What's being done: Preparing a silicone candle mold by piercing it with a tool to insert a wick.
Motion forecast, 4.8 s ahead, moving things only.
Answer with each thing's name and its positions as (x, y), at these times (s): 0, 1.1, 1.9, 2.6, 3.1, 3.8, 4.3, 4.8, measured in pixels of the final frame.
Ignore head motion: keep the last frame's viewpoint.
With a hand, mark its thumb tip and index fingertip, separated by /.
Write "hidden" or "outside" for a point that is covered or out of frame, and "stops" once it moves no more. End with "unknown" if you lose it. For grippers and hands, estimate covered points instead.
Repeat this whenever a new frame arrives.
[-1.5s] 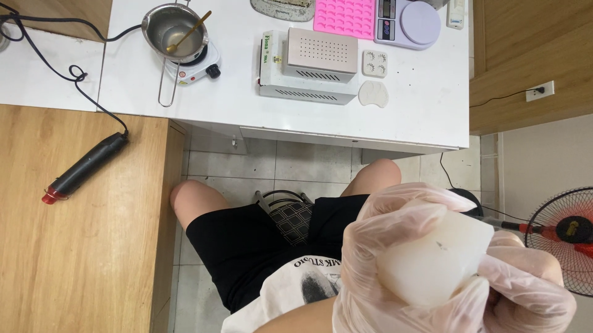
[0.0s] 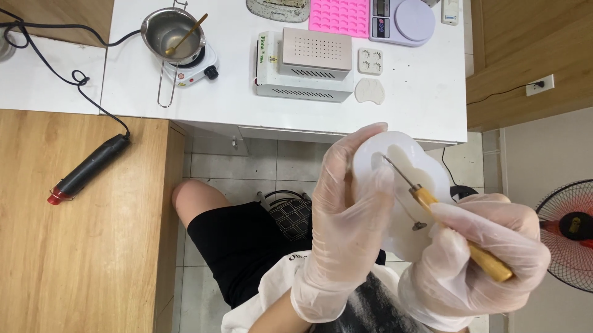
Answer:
white silicone candle mold with wick: (400, 192) (377, 179) (471, 190) (502, 215) (444, 199) (398, 178) (403, 185) (407, 189)
awl with wooden handle: (447, 216) (554, 223) (450, 116) (513, 119) (447, 131) (535, 222) (471, 219) (468, 220)
left hand: (392, 172)/(382, 131) (370, 163)/(333, 118) (529, 224)/(460, 196) (550, 251)/(489, 182) (480, 189)/(422, 146) (355, 146)/(368, 106) (358, 144)/(379, 108) (362, 144)/(382, 110)
right hand: (448, 233)/(473, 224) (580, 258)/(539, 259) (505, 186)/(458, 125) (558, 182)/(551, 112) (507, 184)/(485, 131) (565, 241)/(534, 224) (527, 279)/(498, 222) (489, 269)/(482, 221)

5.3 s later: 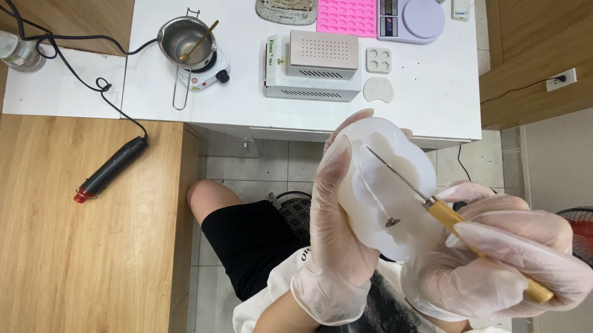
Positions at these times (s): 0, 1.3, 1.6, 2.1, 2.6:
awl with wooden handle: (449, 219) (449, 216) (449, 217) (445, 218) (438, 213)
left hand: (338, 145)/(368, 113) (339, 146)/(371, 116) (342, 145)/(373, 117) (347, 147)/(373, 120) (351, 148)/(366, 119)
right hand: (501, 272)/(478, 221) (473, 257)/(459, 224) (493, 269)/(478, 227) (480, 274)/(456, 225) (465, 265)/(457, 220)

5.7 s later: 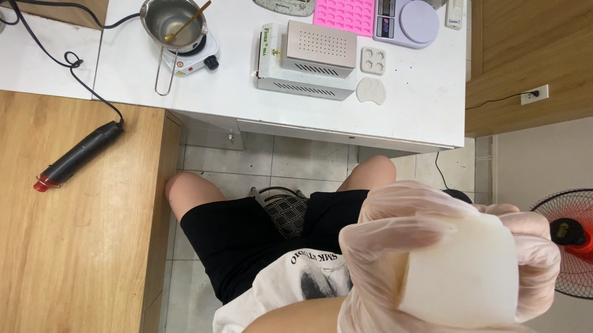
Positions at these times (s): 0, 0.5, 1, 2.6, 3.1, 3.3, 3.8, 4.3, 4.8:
white silicone candle mold with wick: hidden hidden (428, 254) hidden hidden hidden (414, 220) (399, 192) (410, 197)
awl with wooden handle: hidden hidden (483, 272) hidden hidden hidden (439, 222) (431, 214) (433, 210)
right hand: (485, 267)/(487, 249) (476, 295)/(485, 260) (460, 290)/(479, 256) (503, 239)/(530, 232) unknown

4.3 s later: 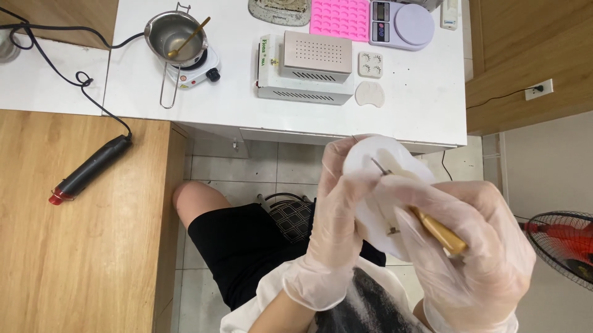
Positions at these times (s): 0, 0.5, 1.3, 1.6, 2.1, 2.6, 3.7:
white silicone candle mold with wick: (389, 192) (400, 198) (394, 183) (378, 177) (393, 190) (392, 192) (386, 187)
awl with wooden handle: (422, 215) (424, 210) (426, 205) (454, 216) (443, 216) (438, 216) (409, 222)
left hand: (359, 166)/(359, 141) (385, 176)/(377, 134) (376, 157)/(380, 128) (342, 150)/(352, 133) (367, 155)/(381, 131) (373, 158)/(381, 134) (369, 159)/(374, 138)
right hand: (388, 214)/(408, 188) (406, 225)/(423, 217) (413, 230)/(425, 214) (502, 276)/(478, 234) (459, 251)/(443, 225) (451, 256)/(440, 228) (389, 236)/(407, 237)

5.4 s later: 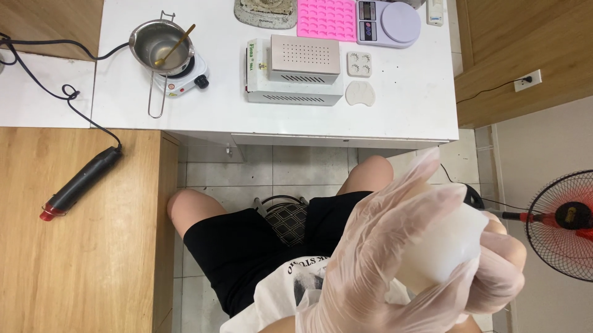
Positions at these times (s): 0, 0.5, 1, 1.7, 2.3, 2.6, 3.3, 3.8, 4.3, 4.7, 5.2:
white silicone candle mold with wick: hidden hidden (451, 275) (433, 274) (414, 215) (399, 212) (375, 184) (351, 195) (369, 233) (380, 247) (394, 258)
awl with wooden handle: hidden hidden hidden hidden (469, 263) (458, 256) (413, 218) (450, 192) (547, 203) (511, 205) (543, 241)

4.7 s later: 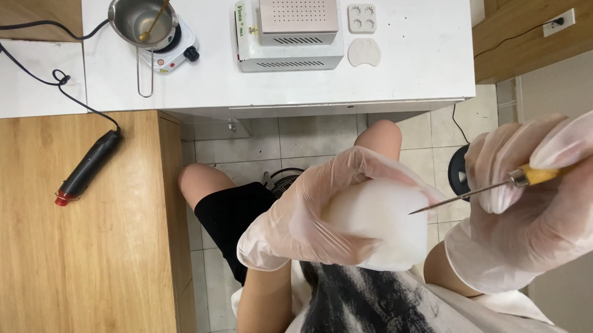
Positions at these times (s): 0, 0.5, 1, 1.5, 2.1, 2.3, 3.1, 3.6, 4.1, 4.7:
white silicone candle mold with wick: (378, 224) (393, 235) (392, 236) (392, 219) (402, 205) (404, 207) (407, 210) (408, 212) (408, 199) (424, 205)
awl with wooden handle: (521, 177) (555, 214) (552, 229) (470, 86) (422, 72) (417, 75) (404, 93) (394, 101) (379, 102) (380, 106)
left hand: (380, 248)/(401, 192) (409, 252)/(420, 211) (411, 244)/(424, 208) (407, 185)/(407, 152) (370, 144)/(392, 127) (373, 146)/(398, 137) (376, 144)/(403, 143) (375, 144)/(400, 142) (364, 142)/(389, 121) (411, 182)/(412, 146)
right hand: outside/(530, 177) (557, 201)/(535, 219) (545, 216)/(543, 227) (507, 48)/(477, 85) (435, 41)/(420, 81) (426, 50)/(414, 86) (409, 61)/(399, 97) (396, 72)/(386, 105) (381, 74)/(374, 103) (382, 78)/(373, 95)

